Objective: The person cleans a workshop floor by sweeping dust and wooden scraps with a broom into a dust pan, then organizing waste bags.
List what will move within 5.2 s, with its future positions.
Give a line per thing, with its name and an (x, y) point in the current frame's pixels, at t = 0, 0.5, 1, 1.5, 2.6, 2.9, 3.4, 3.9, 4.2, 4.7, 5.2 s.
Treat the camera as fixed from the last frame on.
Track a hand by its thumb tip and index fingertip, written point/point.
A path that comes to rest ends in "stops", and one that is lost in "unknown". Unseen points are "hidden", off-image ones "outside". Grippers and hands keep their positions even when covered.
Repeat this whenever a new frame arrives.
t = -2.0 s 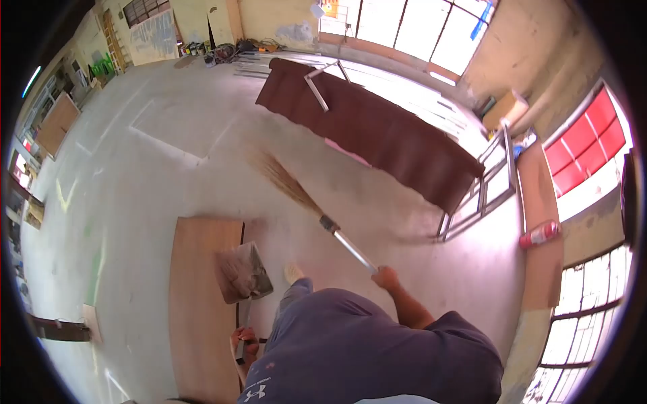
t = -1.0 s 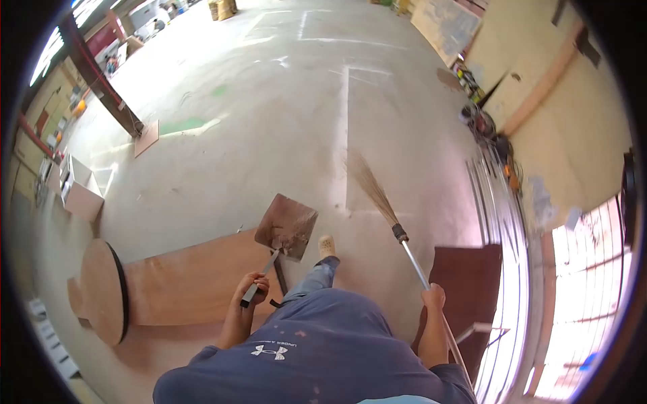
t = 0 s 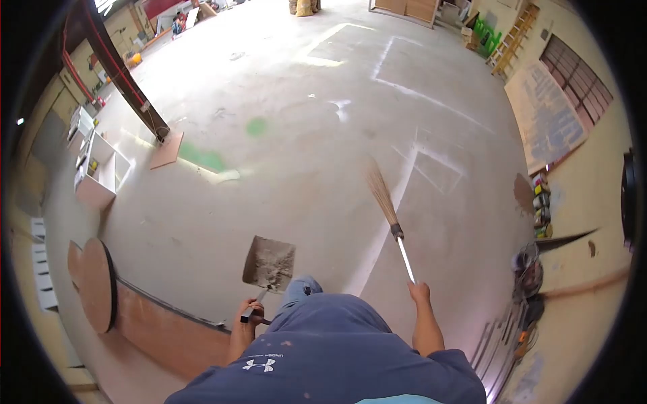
straw broom with metal handle: (397, 232) (368, 155) (359, 102) (343, 45) (316, 21) (311, 21) (307, 9) (294, 12) (285, 14) (287, 8) (281, 10)
long-handled metal dustpan: (269, 265) (276, 178) (284, 102) (289, 66) (282, 29) (278, 25) (270, 18) (264, 19) stops
left hand: (254, 297)/(252, 302) (268, 194)/(265, 197) (277, 113)/(276, 112) (286, 71)/(284, 70) (282, 32)/(281, 31) (277, 27)/(277, 26) (271, 19)/(270, 18) stops
right hand: (408, 281)/(414, 287) (386, 191)/(395, 198) (374, 121)/(381, 125) (359, 60)/(364, 63) (326, 23)/(329, 25) (319, 21)/(322, 23) (314, 11)/(315, 11) (300, 11)/(301, 12) (296, 6)/(295, 9) stops

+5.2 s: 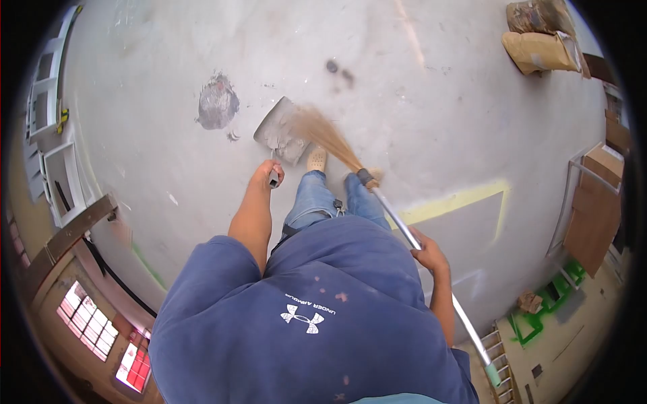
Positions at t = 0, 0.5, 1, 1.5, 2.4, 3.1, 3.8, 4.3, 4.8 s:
straw broom with metal handle: (368, 181) (490, 163) (512, 160) (530, 137) (589, 144) (590, 94) (589, 94) (608, 138) (596, 134)
long-handled metal dustpan: (283, 132) (364, 99) (552, 25) hidden hidden hidden hidden hidden hidden
left hand: (280, 161)/(276, 164) (336, 123)/(336, 126) (510, 21)/(509, 20) unknown
right hand: (415, 251)/(412, 227) (468, 217)/(468, 216) (484, 194)/(484, 195) (510, 161)/(508, 164) (570, 153)/(571, 156) (580, 123)/(583, 123) (577, 124)/(580, 124) (585, 137)/(588, 141) (575, 144)/(578, 146)

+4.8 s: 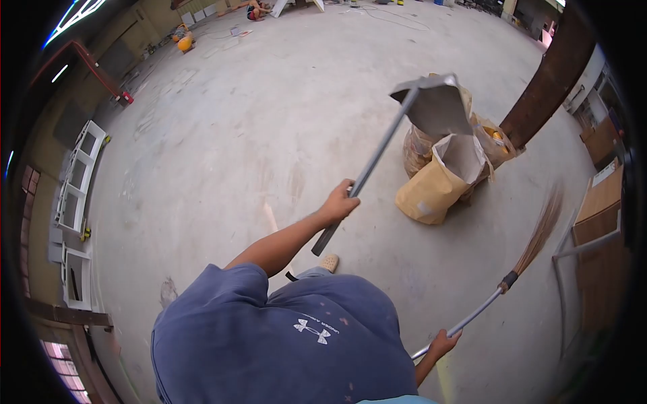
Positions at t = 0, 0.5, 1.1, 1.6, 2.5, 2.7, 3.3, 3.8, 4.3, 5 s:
straw broom with metal handle: (508, 281) (467, 321) (511, 284) (537, 261) (570, 244) (572, 229) (561, 182) (542, 154) stops
long-handled metal dustpan: (435, 106) (328, 150) (362, 227) (396, 231) (477, 229) (494, 215) (495, 210) (488, 203) stops
left hand: (357, 202)/(356, 187) (318, 198)/(317, 201) (377, 222)/(376, 225) (435, 224)/(435, 227) (521, 205)/(522, 207) (534, 183)/(533, 183) (528, 159)/(528, 159) (513, 158)/(512, 162) (478, 199)/(472, 204) (499, 236)/(494, 234)
right hand: (444, 334)/(461, 328) (431, 367)/(439, 367) (510, 329)/(519, 326) (551, 291)/(554, 288) (596, 248)/(595, 248) (595, 222)/(594, 222) (574, 171)/(574, 171) (549, 142)/(549, 142) (546, 141)/(546, 142) (532, 254)/(531, 252)

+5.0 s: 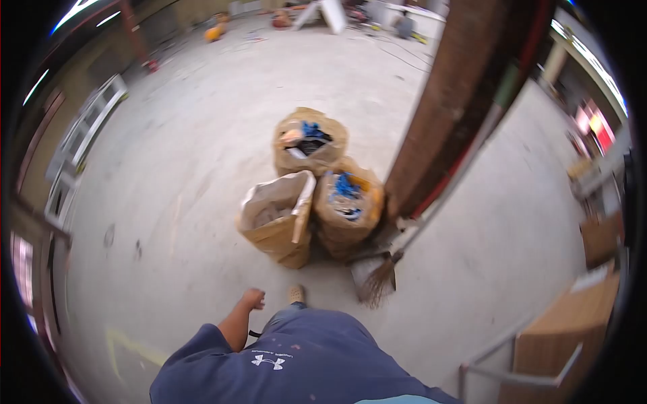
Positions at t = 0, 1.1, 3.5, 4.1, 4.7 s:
left hand: (263, 302)/(262, 297) (155, 312)/(154, 311) (129, 158)/(130, 159) (116, 166)/(117, 168) (95, 167)/(97, 169)
right hand: (373, 356)/(377, 353) (224, 253)/(229, 250) (154, 117)/(156, 117) (133, 129)/(135, 128) (110, 144)/(111, 144)

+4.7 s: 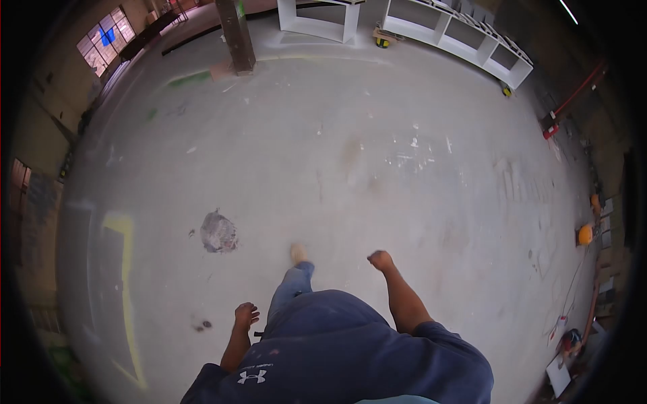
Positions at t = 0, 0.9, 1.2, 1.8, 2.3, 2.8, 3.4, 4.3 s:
left hand: (251, 305)/(252, 304) (315, 77)/(313, 81) (322, 75)/(320, 80) (363, 16)/(360, 20) (373, 12)/(372, 16) (380, 19)/(378, 25) (389, 33)/(386, 41) (381, 34)/(382, 40)
right hand: (369, 259)/(372, 261) (389, 151)/(392, 158) (401, 74)/(402, 77) (404, 59)/(407, 63) (409, 22)/(410, 24) (399, 20)/(402, 22) (393, 28)/(397, 30) (394, 32)/(397, 36)

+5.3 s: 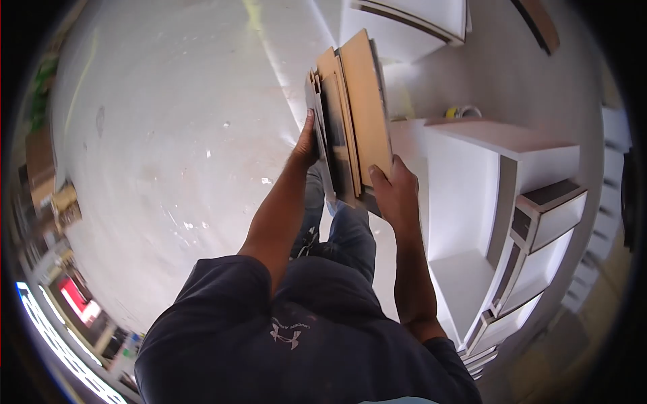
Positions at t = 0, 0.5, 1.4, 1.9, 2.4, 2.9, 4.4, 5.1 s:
bundle of narrow black-painted wood scraps: (328, 136) (187, 179) (106, 242) (101, 270) (124, 272) hidden (95, 268) (90, 282)
stack of wide tan boards: (364, 116) (123, 208) (73, 236) (67, 220) (104, 167) (92, 191) (78, 234) (78, 249)
left hand: (308, 112)/(333, 118) (172, 190)/(193, 169) (101, 260)/(98, 241) (96, 281)/(98, 273) (117, 272)/(125, 277) (116, 267)/(123, 271) (91, 270)/(95, 273) (87, 281)/(90, 283)
right hand: (376, 169)/(382, 167) (132, 270)/(125, 250) (57, 257)/(58, 250) (53, 226)/(54, 223) (96, 173)/(97, 166) (85, 196)/(86, 191) (73, 238)/(73, 235) (74, 252)/(74, 249)

